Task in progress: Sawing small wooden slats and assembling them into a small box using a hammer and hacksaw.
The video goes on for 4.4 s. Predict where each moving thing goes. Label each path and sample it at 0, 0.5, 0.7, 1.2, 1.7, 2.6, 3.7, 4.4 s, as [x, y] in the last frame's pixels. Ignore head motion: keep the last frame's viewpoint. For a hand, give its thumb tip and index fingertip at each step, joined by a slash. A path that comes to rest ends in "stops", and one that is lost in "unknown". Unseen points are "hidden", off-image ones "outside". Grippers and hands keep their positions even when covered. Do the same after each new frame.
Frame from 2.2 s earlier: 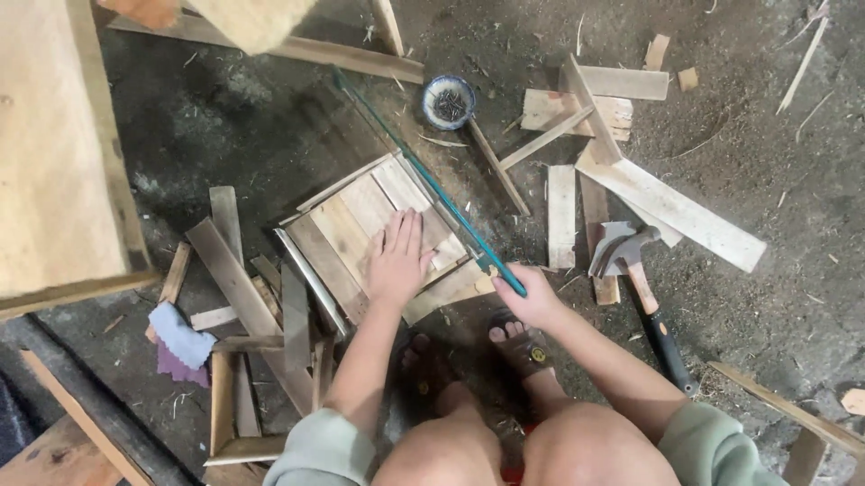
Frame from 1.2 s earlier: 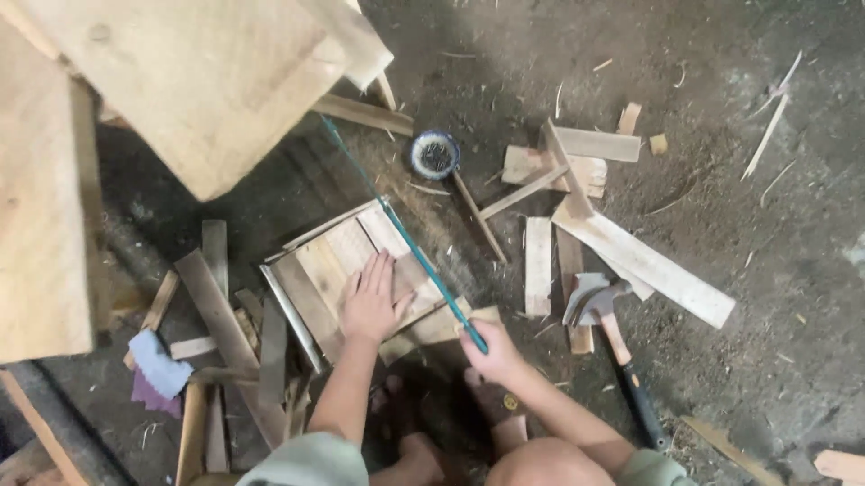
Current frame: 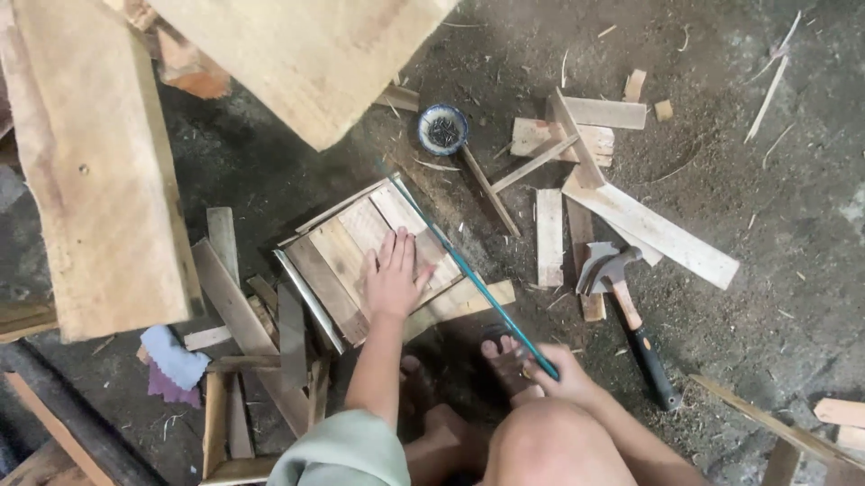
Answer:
teal hacksaw: [473, 277] [474, 275] [434, 224] [454, 261] [438, 222] [458, 235] [437, 223] [430, 224]
right hand: [516, 356]/[526, 368] [522, 362]/[529, 365] [494, 312]/[496, 318] [524, 362]/[534, 365] [497, 320]/[498, 327] [515, 336]/[521, 340] [502, 322]/[508, 328] [494, 318]/[500, 324]

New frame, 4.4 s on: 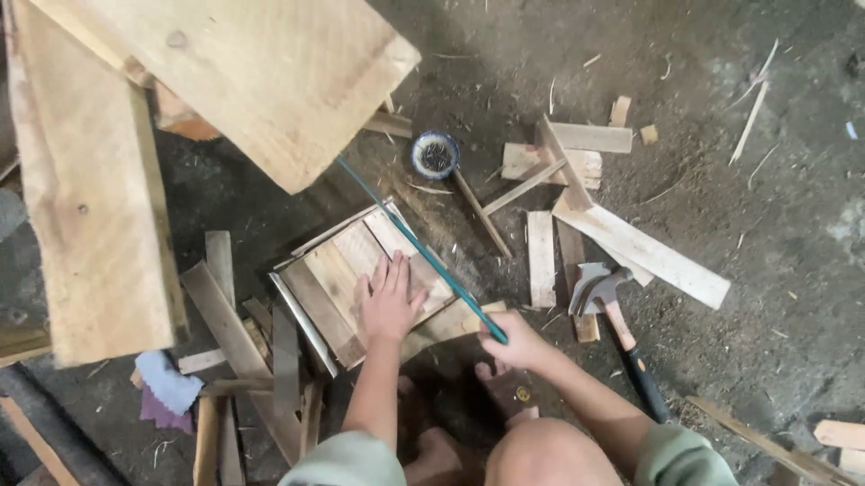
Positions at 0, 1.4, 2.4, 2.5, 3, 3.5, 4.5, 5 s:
teal hacksaw: [422, 250] [478, 301] [435, 243] [475, 294] [438, 265] [420, 235] [474, 291] [423, 239]
right hand: [486, 342]/[492, 348] [541, 386]/[547, 390] [502, 343]/[507, 347] [527, 373]/[533, 377] [512, 363]/[518, 368] [493, 341]/[497, 343] [541, 384]/[550, 387] [490, 336]/[498, 341]

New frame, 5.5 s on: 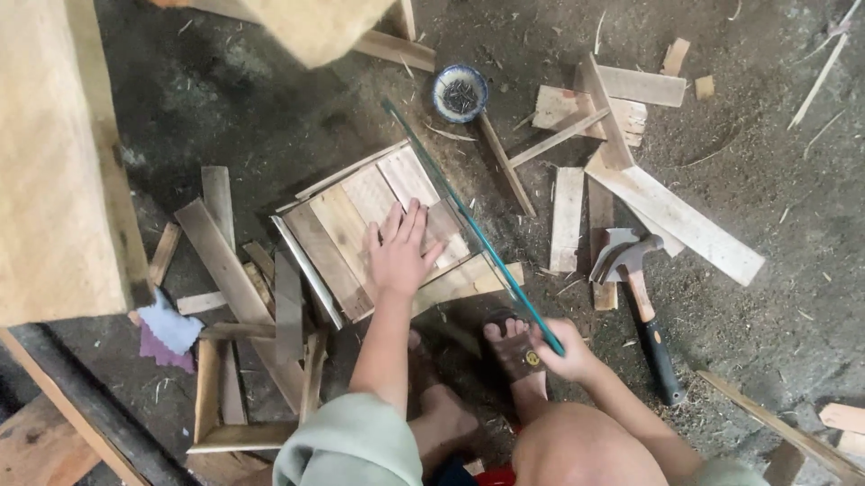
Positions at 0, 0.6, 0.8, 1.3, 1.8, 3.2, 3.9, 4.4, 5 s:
teal hacksaw: [474, 227] [444, 193] [483, 240] [442, 188] [496, 235] [429, 184] [461, 206] [490, 247] [498, 254]
right hand: [531, 336]/[537, 344] [516, 315]/[523, 320] [548, 343]/[556, 349] [515, 306]/[518, 308] [562, 343]/[565, 345] [497, 289]/[504, 291] [512, 311]/[521, 320] [549, 359]/[552, 361] [564, 365]/[567, 371]

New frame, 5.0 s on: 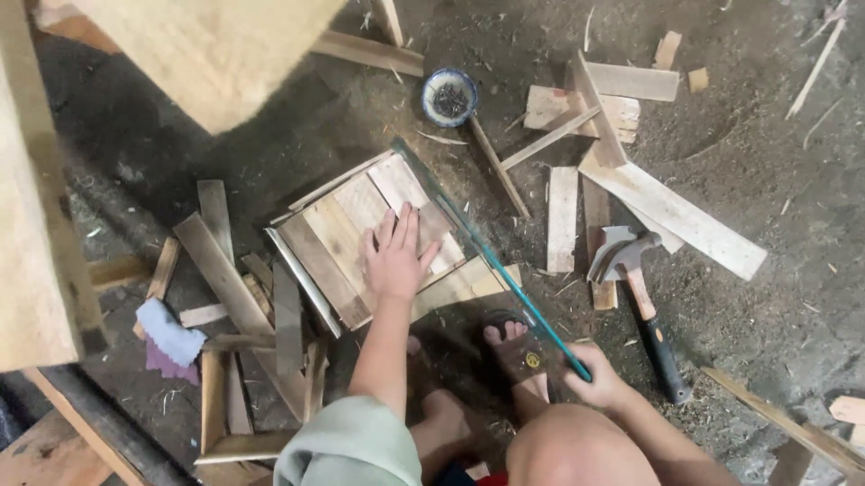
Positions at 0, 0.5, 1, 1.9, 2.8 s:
teal hacksaw: [492, 259] [451, 208] [427, 184] [495, 264] [422, 185]
right hand: [562, 368]/[565, 374] [523, 319]/[528, 323] [497, 302]/[502, 304] [560, 369]/[564, 370] [489, 301]/[507, 308]

